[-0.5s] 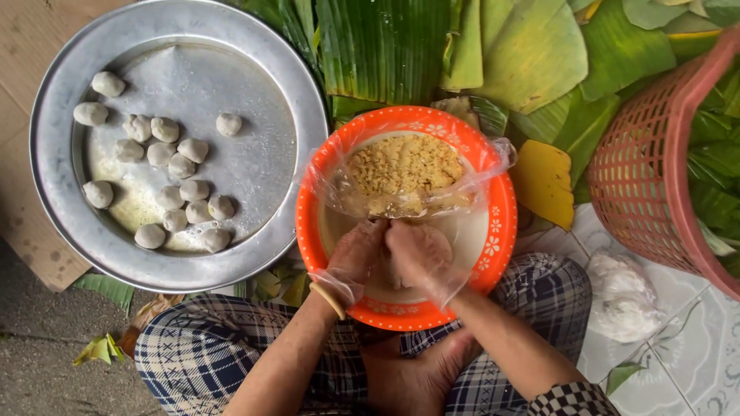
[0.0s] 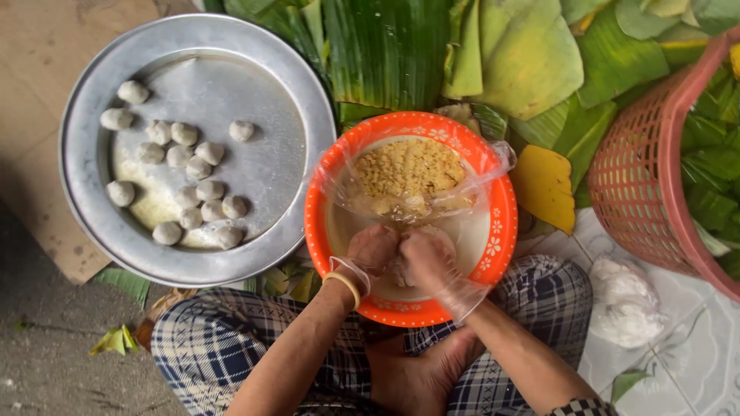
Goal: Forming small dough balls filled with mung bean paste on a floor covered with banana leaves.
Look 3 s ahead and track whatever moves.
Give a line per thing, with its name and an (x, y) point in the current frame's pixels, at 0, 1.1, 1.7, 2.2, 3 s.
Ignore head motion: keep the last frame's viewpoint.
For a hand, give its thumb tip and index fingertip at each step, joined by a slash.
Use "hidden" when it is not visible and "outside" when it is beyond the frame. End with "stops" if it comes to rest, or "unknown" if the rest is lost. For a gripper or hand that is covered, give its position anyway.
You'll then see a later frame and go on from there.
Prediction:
small piece of white dough: hidden hidden (395, 212) (383, 212) (352, 194)
left hand: (390, 249)/(391, 244) (489, 328)/(439, 294) (396, 214)/(395, 190) (395, 212)/(387, 197) (361, 195)/(346, 164)

